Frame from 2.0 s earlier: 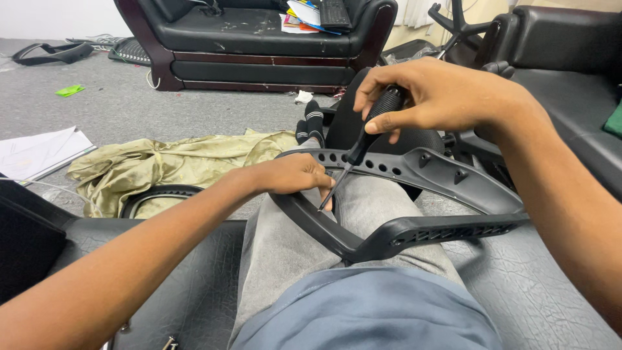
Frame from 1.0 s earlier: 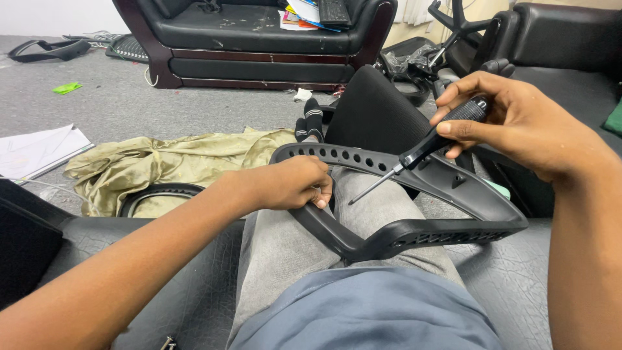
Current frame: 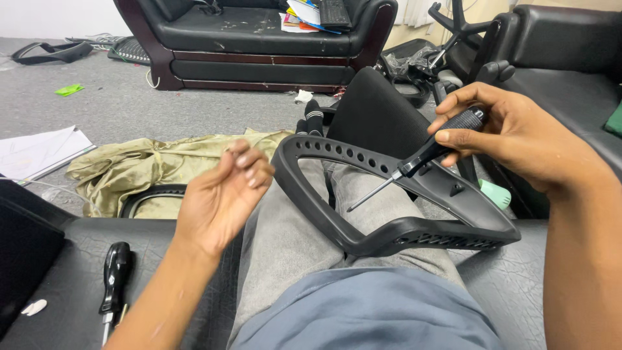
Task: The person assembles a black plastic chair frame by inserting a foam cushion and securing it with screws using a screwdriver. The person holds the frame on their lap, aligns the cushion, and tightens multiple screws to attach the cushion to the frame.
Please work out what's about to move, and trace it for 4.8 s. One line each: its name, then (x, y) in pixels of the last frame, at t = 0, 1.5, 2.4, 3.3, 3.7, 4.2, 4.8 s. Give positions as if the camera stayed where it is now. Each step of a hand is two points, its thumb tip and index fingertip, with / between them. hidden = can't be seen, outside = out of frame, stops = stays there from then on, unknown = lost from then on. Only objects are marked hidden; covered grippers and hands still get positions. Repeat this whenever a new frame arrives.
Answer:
black plastic chair armrest frame: (319, 216) (319, 216) (306, 202) (313, 144) (299, 154) (296, 156) (288, 154)
black-handled screwdriver: (422, 157) (424, 149) (444, 113) (443, 166) (450, 189) (449, 195) (445, 194)
small metal screw: (229, 151) (247, 218) hidden hidden hidden hidden hidden
left hand: (225, 148)/(231, 152) (237, 188)/(249, 183) (327, 205)/(318, 230) (333, 187)/(327, 179) (334, 190)/(326, 179) (332, 194)/(324, 182) (327, 194)/(316, 183)
right hand: (445, 136)/(441, 116) (446, 124)/(452, 90) (481, 81)/(510, 39) (483, 134)/(495, 110) (498, 165)/(506, 150) (499, 169)/(504, 154) (493, 170)/(498, 165)

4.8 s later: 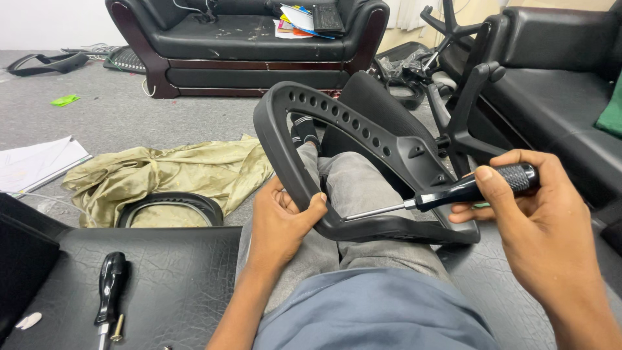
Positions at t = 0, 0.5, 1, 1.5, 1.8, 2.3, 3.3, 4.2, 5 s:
black plastic chair armrest frame: (285, 160) (261, 145) (249, 168) (302, 129) (288, 153) (267, 171) (197, 101) (175, 193) (183, 178)
black-handled screwdriver: (441, 197) (441, 193) (440, 254) (437, 289) (402, 268) (420, 272) (345, 268) (375, 268) (393, 283)
small metal screw: (342, 220) (342, 220) (342, 220) (342, 220) (342, 220) (342, 220) (342, 220) (342, 220) (286, 252)
left hand: (324, 199)/(313, 189) (308, 197)/(297, 181) (302, 234)/(290, 221) (319, 197)/(308, 179) (334, 200)/(322, 202) (319, 222)/(311, 217) (225, 134)/(223, 160) (232, 213)/(240, 243) (244, 206)/(247, 240)
right hand: (488, 173)/(493, 167) (492, 163)/(493, 156) (462, 247)/(477, 229) (450, 310)/(450, 271) (410, 287)/(405, 251) (429, 296)/(416, 251) (354, 321)/(348, 245) (399, 294)/(388, 264) (406, 291)/(392, 281)

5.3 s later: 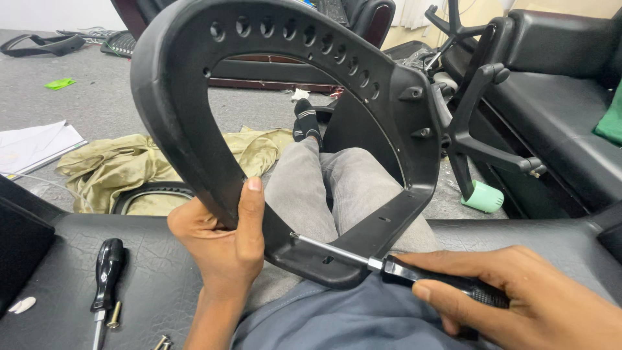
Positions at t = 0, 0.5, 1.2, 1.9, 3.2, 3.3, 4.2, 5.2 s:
black plastic chair armrest frame: (194, 151) (226, 125) (219, 131) (189, 141) (199, 147) (201, 148) (217, 139) (194, 161)
black-handled screwdriver: (403, 272) (419, 265) (430, 234) (411, 230) (423, 240) (424, 240) (429, 237) (418, 222)
small metal screw: (293, 235) (304, 224) (305, 225) (290, 227) (300, 233) (301, 233) (307, 231) (299, 238)
left hand: (253, 180)/(254, 217) (276, 161)/(268, 199) (273, 168)/(264, 208) (247, 175)/(250, 203) (259, 182)/(258, 211) (263, 182)/(258, 214) (273, 179)/(262, 217) (254, 195)/(255, 220)
right hand: (413, 291)/(396, 259) (459, 282)/(441, 231) (483, 267)/(472, 251) (473, 228)/(457, 213) (484, 226)/(476, 220) (478, 221)/(471, 223) (493, 184)/(479, 227) (517, 204)/(481, 193)

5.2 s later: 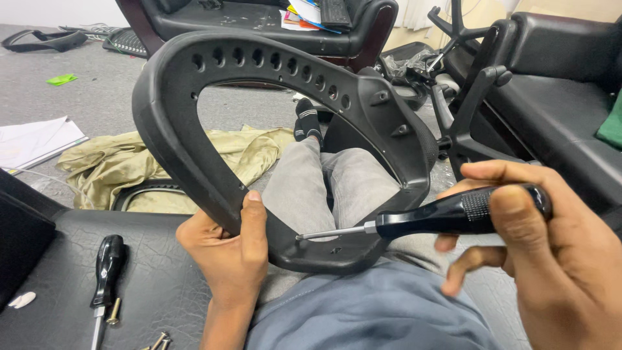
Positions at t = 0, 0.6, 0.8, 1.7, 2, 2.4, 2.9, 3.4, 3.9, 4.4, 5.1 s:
black plastic chair armrest frame: (192, 160) (199, 130) (199, 96) (208, 175) (230, 173) (255, 163) (255, 163) (255, 163) (256, 163) (257, 164) (251, 160)
black-handled screwdriver: (418, 222) (418, 212) (415, 195) (373, 233) (357, 215) (386, 214) (383, 221) (385, 218) (382, 223) (375, 226) (374, 223)
small metal screw: (298, 238) (298, 220) (289, 196) (283, 246) hidden hidden hidden hidden hidden hidden hidden
left hand: (253, 195)/(254, 220) (257, 165)/(257, 192) (245, 137)/(249, 159) (267, 211)/(258, 232) (283, 217)/(269, 239) (143, 219)/(187, 250) (174, 224)/(189, 224) (238, 207)/(253, 226) (295, 247)/(293, 216) (304, 257)/(297, 233) (281, 237)/(292, 234)
right hand: (518, 204)/(482, 193) (477, 206)/(475, 170) (485, 185)/(466, 166) (427, 205)/(418, 216) (392, 199)/(392, 195) (442, 193)/(424, 190) (442, 200)/(420, 200) (450, 200)/(425, 201) (444, 206)/(420, 212) (432, 212)/(412, 217) (431, 208)/(411, 214)

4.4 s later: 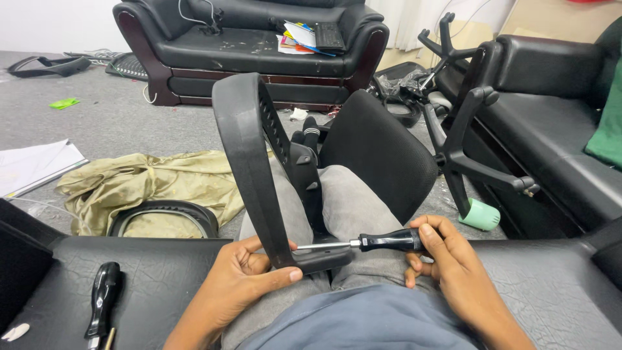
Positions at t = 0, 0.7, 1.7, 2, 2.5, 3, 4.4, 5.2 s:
left hand: (301, 274)/(294, 250) (279, 254)/(289, 251) (279, 251)/(292, 248) (278, 250)/(294, 247) (283, 248)/(288, 248) (284, 249)/(284, 252) (282, 250)/(280, 256) (279, 255)/(268, 265)
right hand: (426, 228)/(407, 233) (425, 224)/(406, 230) (432, 220)/(412, 225) (442, 217)/(419, 221) (446, 217)/(423, 222) (442, 215)/(418, 220) (446, 195)/(420, 197) (406, 217)/(397, 210)

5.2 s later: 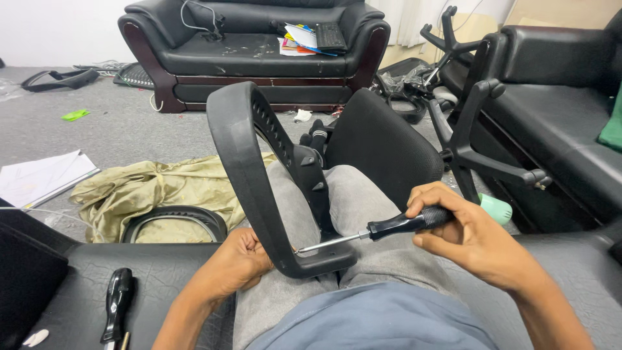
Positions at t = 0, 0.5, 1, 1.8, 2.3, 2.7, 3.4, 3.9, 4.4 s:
black plastic chair armrest frame: (251, 190) (256, 181) (252, 183) (249, 184) (251, 181) stops
black-handled screwdriver: (380, 229) (381, 228) (380, 232) (379, 230) (381, 233) (373, 243) stops
left hand: (286, 255)/(276, 264) (286, 249)/(273, 257) (286, 250)/(277, 261) (285, 253)/(279, 259) (285, 242)/(296, 244) (291, 231)/(293, 251) (302, 243)/(297, 255) (239, 187)/(245, 194) (220, 206)/(218, 219)
right hand: (413, 215)/(404, 208) (424, 222)/(413, 191) (420, 219)/(410, 192) (431, 201)/(416, 201) (414, 228)/(411, 212) (395, 244)/(389, 239) (390, 244)/(379, 240) stops

